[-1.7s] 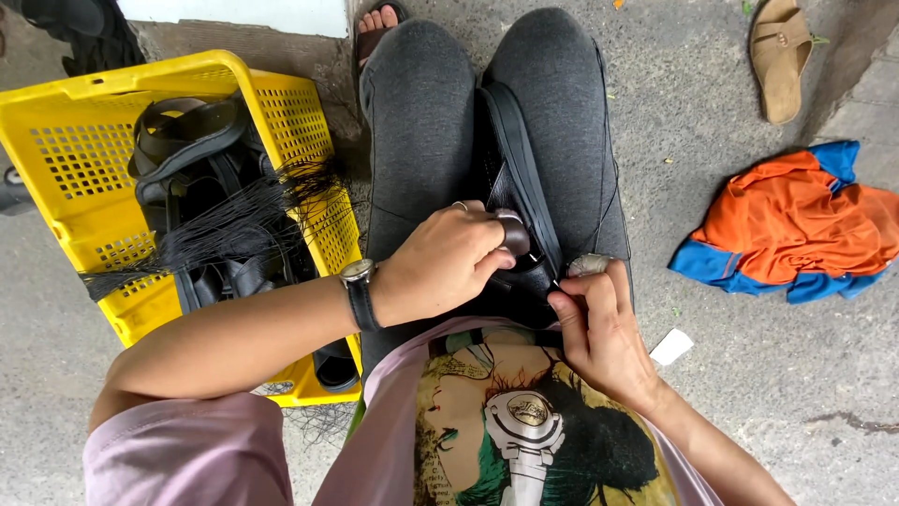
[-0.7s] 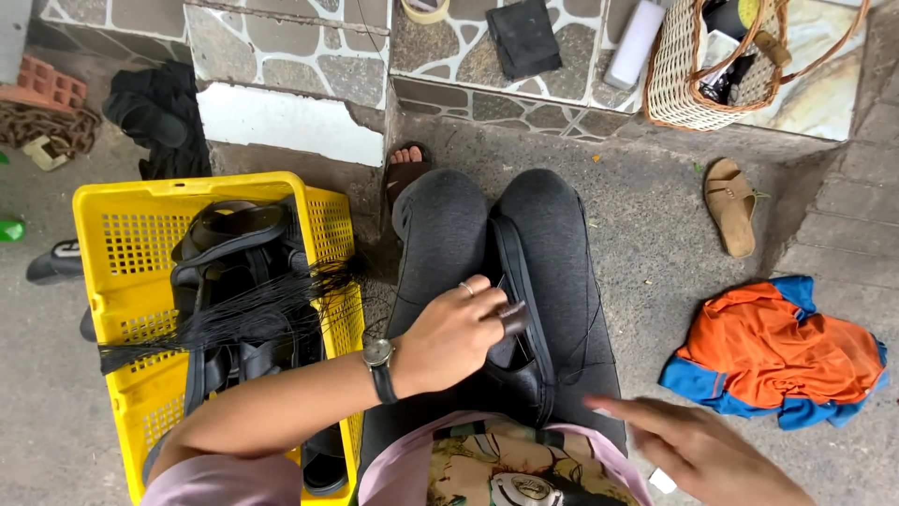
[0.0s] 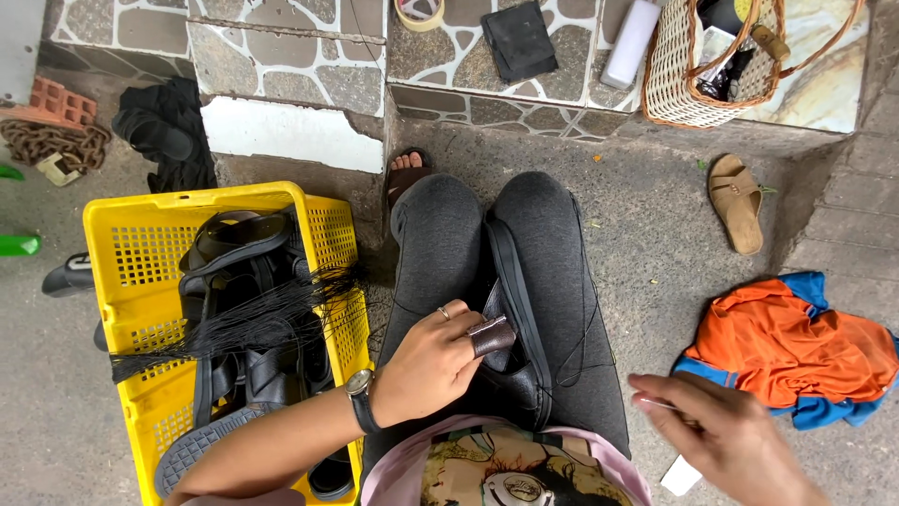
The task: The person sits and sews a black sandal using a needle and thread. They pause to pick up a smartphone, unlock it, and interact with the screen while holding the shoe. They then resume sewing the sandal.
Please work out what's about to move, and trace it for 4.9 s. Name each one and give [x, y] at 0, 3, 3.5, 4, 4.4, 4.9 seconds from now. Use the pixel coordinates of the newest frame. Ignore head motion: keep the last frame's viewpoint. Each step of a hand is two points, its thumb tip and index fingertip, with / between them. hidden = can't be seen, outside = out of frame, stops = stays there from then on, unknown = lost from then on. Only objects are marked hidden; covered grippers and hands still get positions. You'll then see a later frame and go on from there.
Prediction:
smartphone in light blue case: hidden [529, 78] [535, 221] [581, 149] [579, 150] [511, 126]
wooden-handled sewing awl: [663, 408] [585, 105] [609, 234] [644, 212] [654, 202] [612, 197]
black cross-strap sandal: [515, 323] [527, 302] stops
right hand: [645, 419]/[628, 385] [556, 113]/[558, 96] [567, 243]/[561, 245] [599, 217]/[603, 205] [610, 207]/[614, 189] [554, 190]/[570, 159]

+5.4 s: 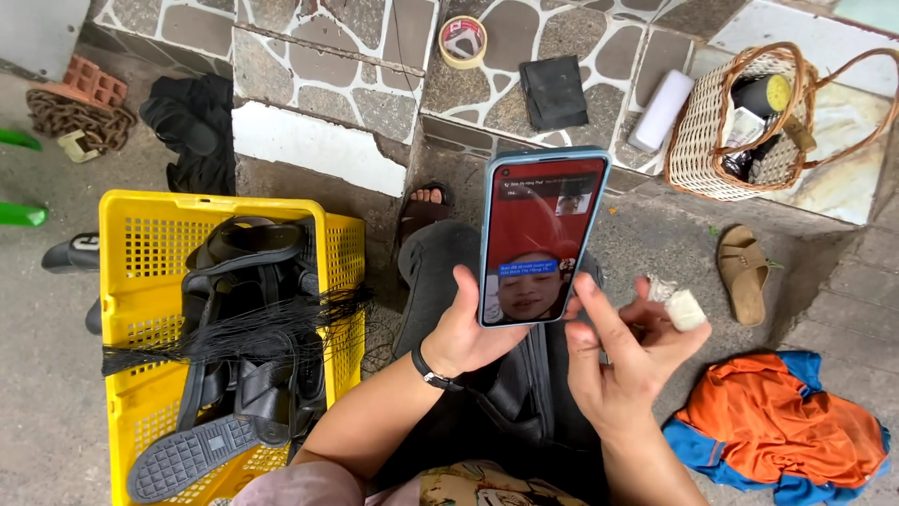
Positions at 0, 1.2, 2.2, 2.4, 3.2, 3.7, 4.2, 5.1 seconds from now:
smartphone in light blue case: [539, 236] [537, 241] [458, 187] [434, 182] [451, 192] [457, 190] [455, 184] [474, 189]
wooden-handled sewing awl: [635, 333] [622, 282] [623, 272] [621, 275] [614, 284] [561, 311] [564, 300] [573, 302]
left hand: [463, 270]/[562, 257] [460, 252]/[547, 255] [407, 216]/[478, 204] [393, 212]/[461, 202] [403, 215]/[471, 207] [407, 213]/[475, 203] stops
right hand: [582, 316]/[596, 285] [600, 251]/[603, 242] [600, 242]/[603, 233] [600, 244]/[603, 236] [592, 252]/[596, 246] [540, 276]/[547, 255] [543, 270]/[537, 261] [552, 267]/[546, 260]

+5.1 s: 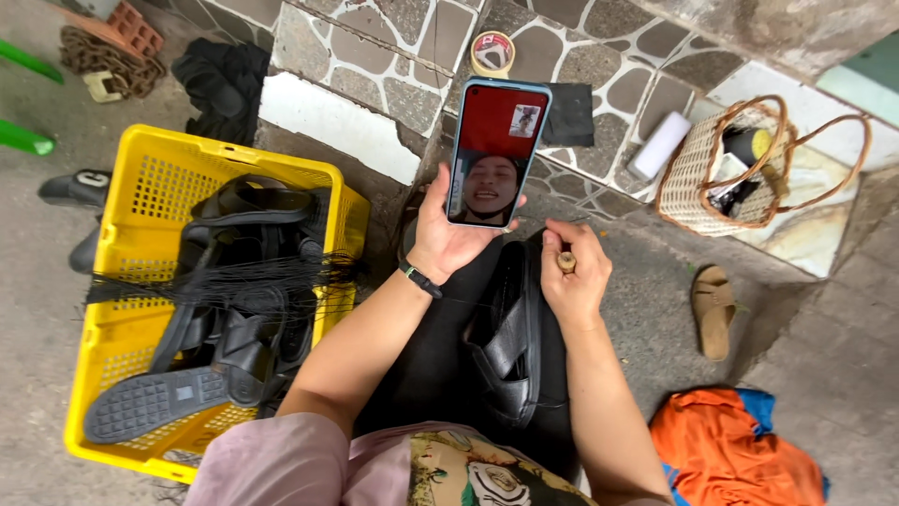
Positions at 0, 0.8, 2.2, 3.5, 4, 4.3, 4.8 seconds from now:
smartphone in light blue case: [496, 153] [493, 158] outside [421, 253] [473, 174] [468, 175] [479, 182]
wooden-handled sewing awl: [566, 261] [578, 263] [584, 247] [580, 247] [584, 257] stops
left hand: [439, 163]/[495, 167] [443, 166]/[497, 171] outside [348, 279]/[452, 265] [414, 186]/[491, 189] [422, 179]/[493, 184] [430, 182]/[502, 195]
right hand: [552, 230]/[548, 222] [562, 232]/[560, 224] [564, 224]/[569, 236] [563, 222]/[566, 230] [568, 228]/[567, 240] [573, 228]/[574, 239] [572, 225]/[574, 236]

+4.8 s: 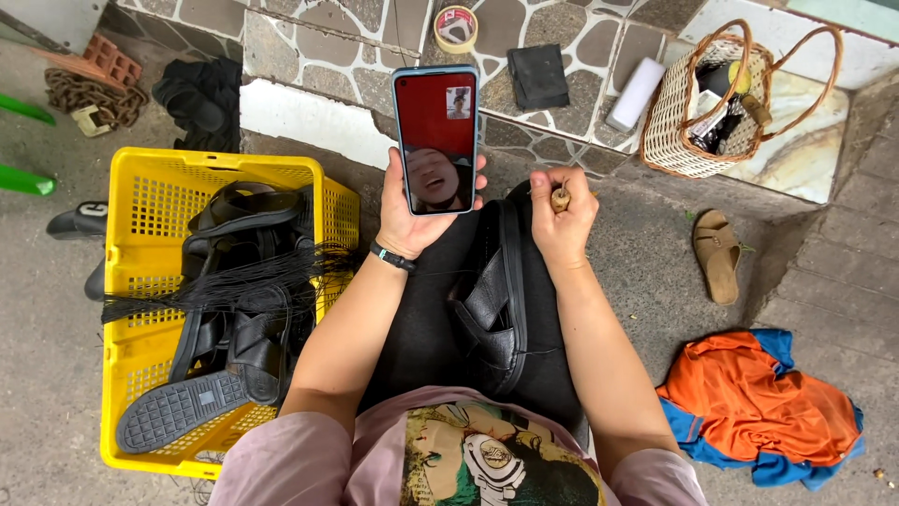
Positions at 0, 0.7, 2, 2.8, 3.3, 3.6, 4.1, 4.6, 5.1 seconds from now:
wooden-handled sewing awl: [560, 198] [514, 238] [511, 242] stops
right hand: [539, 173]/[543, 185] [498, 208]/[485, 194] [495, 216]/[489, 190] [497, 219]/[479, 209] [504, 220]/[475, 201] [505, 220]/[475, 203] [502, 221]/[482, 217] stops

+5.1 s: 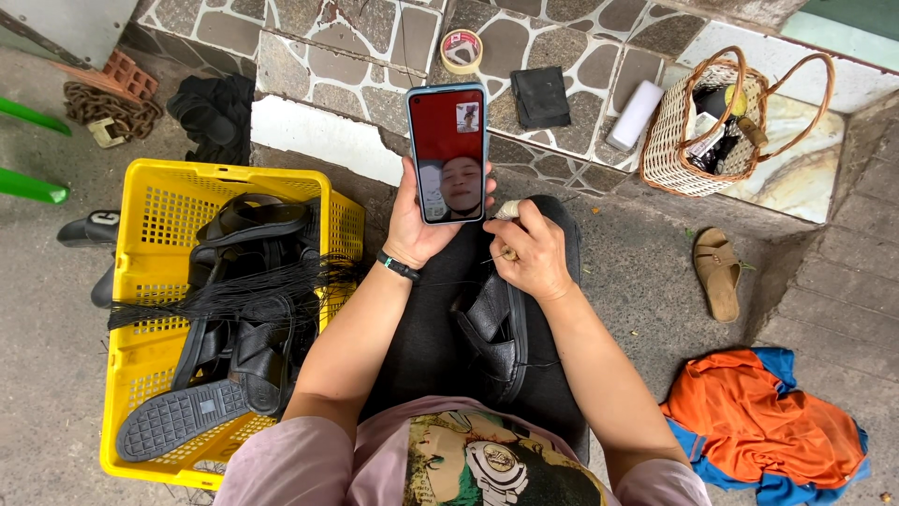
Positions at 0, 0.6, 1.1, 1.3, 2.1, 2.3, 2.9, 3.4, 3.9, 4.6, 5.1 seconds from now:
smartphone in light blue case: [448, 155] [456, 156] [447, 158] [463, 156] [454, 164] [443, 161] [474, 175] [489, 181] [491, 183] [483, 172] [481, 180]
wooden-handled sewing awl: [508, 253] [508, 248] [510, 262] [503, 256] [512, 279] [519, 277] [575, 247] [579, 239] [577, 253] [540, 274] [542, 258]
left hand: [404, 158]/[463, 148] [409, 155]/[460, 143] [408, 164]/[457, 154] [416, 164]/[465, 153] [408, 167]/[469, 158] [401, 169]/[468, 162] [424, 182]/[468, 167] [450, 190]/[461, 174] [458, 191]/[467, 176] [452, 185]/[457, 171] [446, 190]/[453, 173]
right hand: [502, 231]/[485, 229] [506, 226]/[480, 200] [506, 237]/[480, 229] [506, 234]/[472, 217] [513, 245]/[479, 232] [521, 244]/[492, 237] [550, 219]/[550, 213] [555, 214]/[550, 201] [554, 219]/[548, 204] [540, 250]/[511, 238] [542, 233]/[512, 217]

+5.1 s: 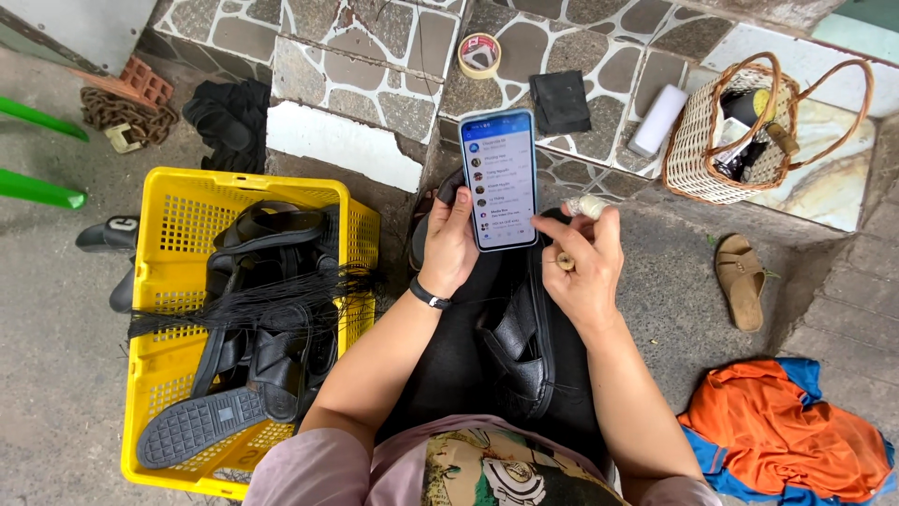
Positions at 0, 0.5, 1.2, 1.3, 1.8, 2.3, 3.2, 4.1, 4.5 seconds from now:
smartphone in light blue case: [500, 180] [501, 179] [487, 174] [489, 175] [503, 182] [503, 180] [500, 176] [506, 182] [521, 165]
wooden-handled sewing awl: [565, 261] [546, 237] [551, 278] [568, 273] [561, 228] [577, 231] [531, 238] [546, 196] [603, 170]
left hand: [463, 191]/[471, 173] [470, 189]/[473, 171] [453, 188]/[460, 176] [456, 188]/[461, 175] [469, 196]/[471, 174] [464, 195]/[467, 175] [467, 189]/[471, 169] [468, 191]/[475, 172] [491, 175]/[495, 148]
right hand: [564, 236]/[534, 220] [550, 216]/[521, 183] [552, 246]/[523, 237] [566, 240]/[537, 231] [565, 202]/[537, 171] [571, 200]/[550, 170] [539, 216]/[503, 181] [552, 175]/[523, 135] [571, 163]/[568, 143]

